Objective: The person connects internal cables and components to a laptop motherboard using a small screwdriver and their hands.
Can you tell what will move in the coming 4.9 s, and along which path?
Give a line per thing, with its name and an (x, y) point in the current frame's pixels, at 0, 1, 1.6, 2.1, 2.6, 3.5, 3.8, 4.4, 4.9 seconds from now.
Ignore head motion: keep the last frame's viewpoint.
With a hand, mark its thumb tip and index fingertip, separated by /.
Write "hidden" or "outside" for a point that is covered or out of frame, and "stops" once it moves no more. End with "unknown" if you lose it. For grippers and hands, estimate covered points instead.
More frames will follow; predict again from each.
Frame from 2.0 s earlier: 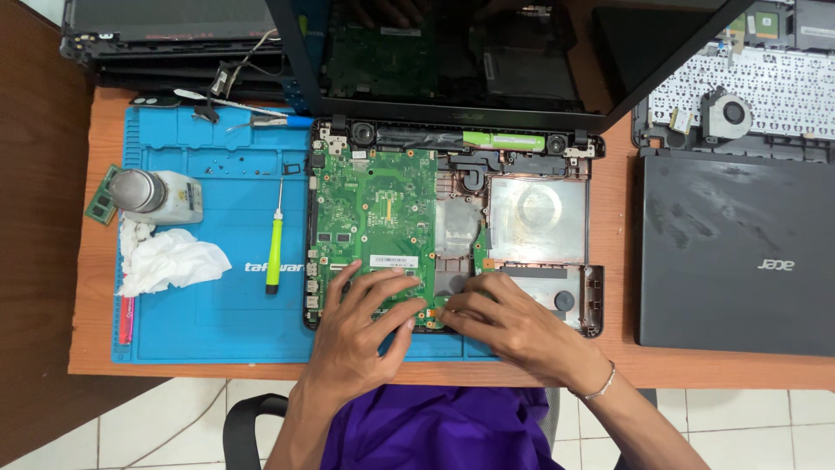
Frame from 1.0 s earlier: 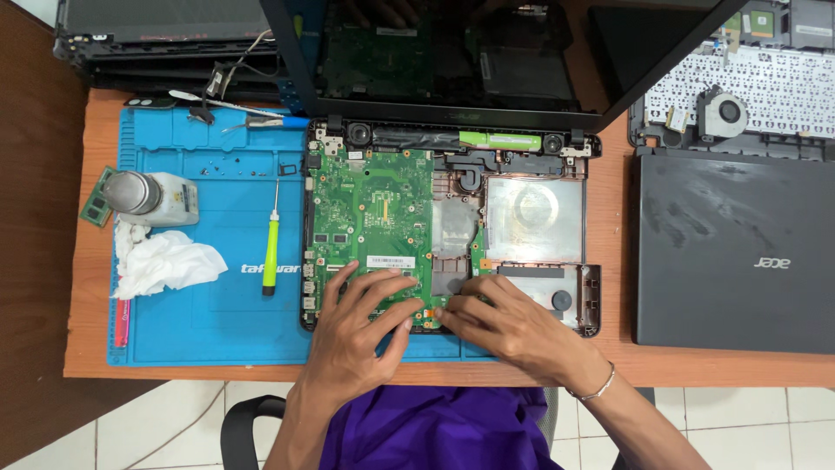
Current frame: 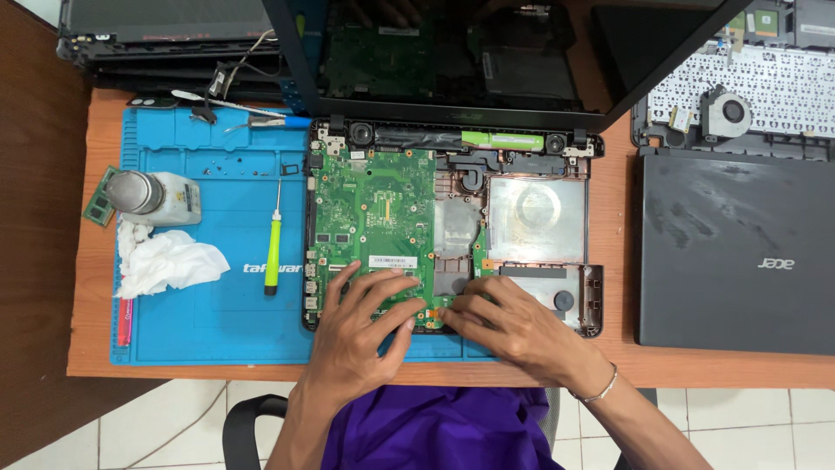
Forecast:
left hand: (407, 321)/(420, 304) (409, 323)/(421, 306) (409, 322)/(422, 305) (409, 323)/(422, 304) (411, 326)/(422, 304) (426, 327)/(431, 301) (444, 327)/(441, 296) (416, 311)/(435, 291) (402, 322)/(430, 317)
right hand: (474, 340)/(445, 309) (469, 325)/(446, 299) (480, 327)/(447, 291) (474, 327)/(447, 295) (463, 329)/(443, 295) (494, 308)/(495, 261) (485, 320)/(492, 256) (484, 318)/(493, 264) (482, 318)/(498, 259)

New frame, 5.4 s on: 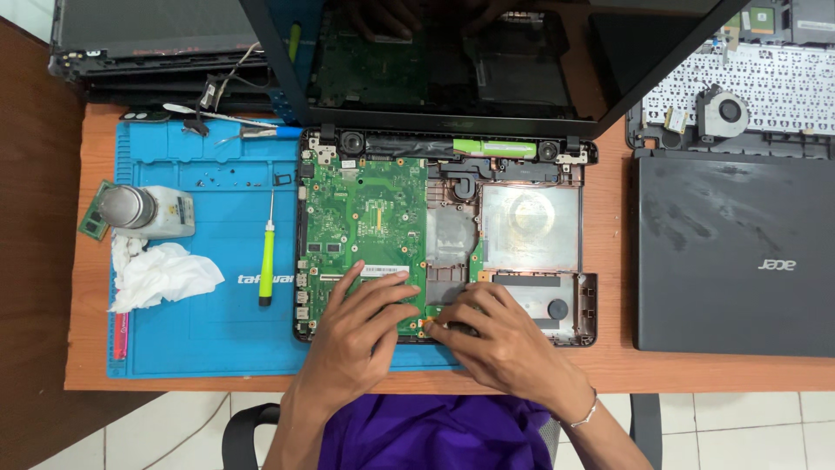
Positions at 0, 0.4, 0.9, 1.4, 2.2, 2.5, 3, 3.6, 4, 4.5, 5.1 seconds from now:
L-shaped green circuit board with orange ribbon connector: (476, 272) (475, 271) (476, 288) stops
left hand: (394, 320)/(411, 316) (395, 321)/(412, 316) (405, 335)/(436, 329) (398, 343)/(433, 331) (412, 314)/(426, 290) (467, 310)/(474, 266) (476, 288)/(479, 258) (473, 278)/(478, 258) (454, 283)/(474, 258) (440, 294)/(470, 268) (422, 286)/(445, 260)
right hand: (452, 350)/(430, 324) (462, 335)/(452, 315) (488, 322)/(488, 277) (488, 320)/(490, 279) (491, 318)/(497, 270) (487, 318)/(492, 278) (489, 320)/(490, 280) (488, 319)/(490, 282) (491, 318)/(493, 283) (482, 318)/(489, 271) (477, 318)/(482, 260)

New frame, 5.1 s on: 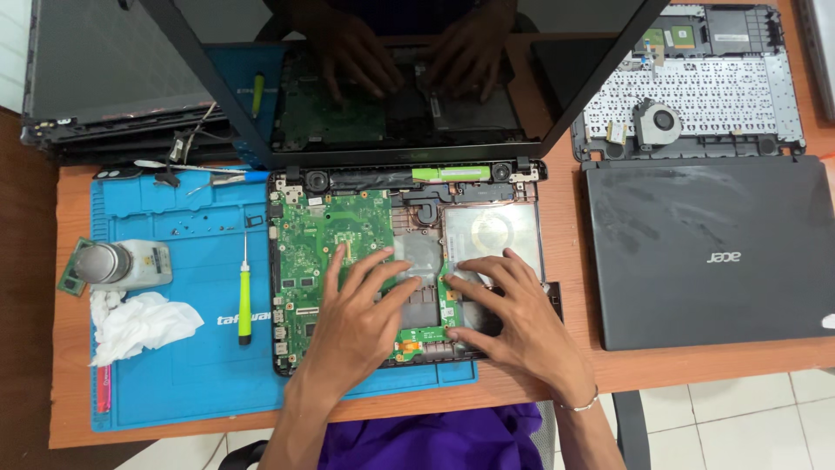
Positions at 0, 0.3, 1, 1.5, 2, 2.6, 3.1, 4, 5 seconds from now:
L-shaped green circuit board with orange ribbon connector: (447, 305) (449, 307) (448, 305) (444, 285) (445, 285) (445, 282) (444, 283) (444, 286) (451, 309)
left hand: (396, 309)/(415, 282) (391, 326)/(388, 283) (395, 329)/(392, 283) (380, 335)/(392, 318) (382, 336)/(392, 317) (382, 336)/(392, 316) (382, 334)/(390, 316) (385, 343)/(394, 330) (388, 347)/(401, 340)
right hand: (450, 335)/(449, 279) (449, 334)/(447, 280) (444, 334)/(444, 283) (419, 361)/(418, 345) (414, 359)/(408, 346) (412, 358)/(408, 347) (410, 353)/(407, 343) (420, 361)/(416, 331) (458, 334)/(472, 283)

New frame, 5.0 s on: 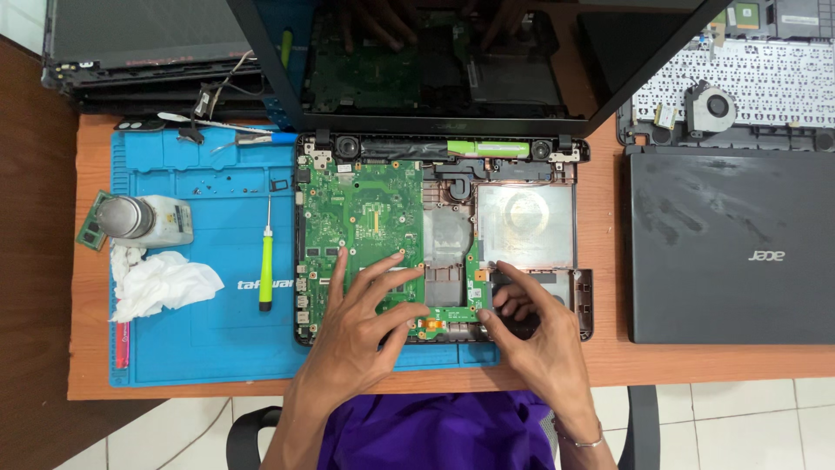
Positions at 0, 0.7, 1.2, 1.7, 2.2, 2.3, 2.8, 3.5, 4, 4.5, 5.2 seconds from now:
left hand: (409, 323)/(424, 317) (409, 322)/(424, 316) (409, 324)/(424, 318) (424, 325)/(422, 327) (430, 324)/(425, 323) (430, 324)/(425, 323) (431, 324)/(427, 322) stops
right hand: (482, 315)/(500, 264) (474, 261)/(491, 241) (468, 260)/(481, 238) (467, 255)/(479, 237) (471, 255)/(481, 239) (471, 254)/(482, 238) (478, 316)/(484, 249) (473, 325)/(481, 272) (478, 320)/(488, 279) stops

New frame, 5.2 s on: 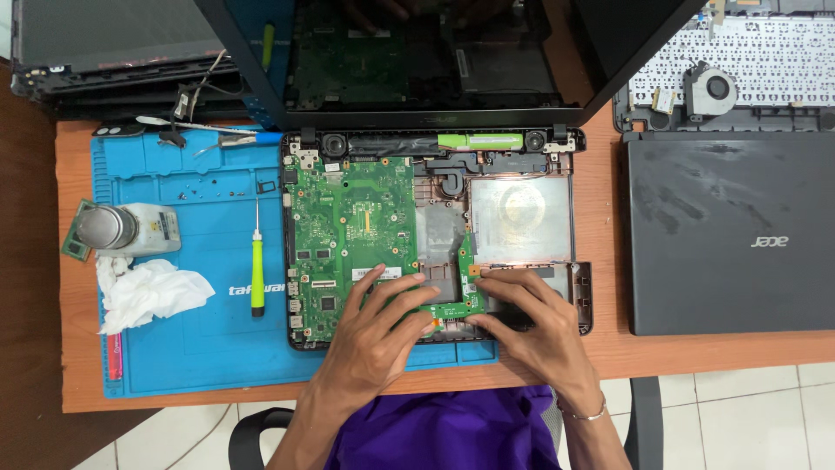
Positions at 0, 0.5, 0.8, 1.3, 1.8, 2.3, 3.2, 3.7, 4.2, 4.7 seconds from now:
left hand: (428, 332)/(432, 318) (429, 332)/(433, 317) (431, 331)/(433, 318) (395, 323)/(406, 315) (429, 328)/(425, 322) (426, 332)/(424, 323) (413, 342)/(429, 328) (418, 349)/(427, 327) stops

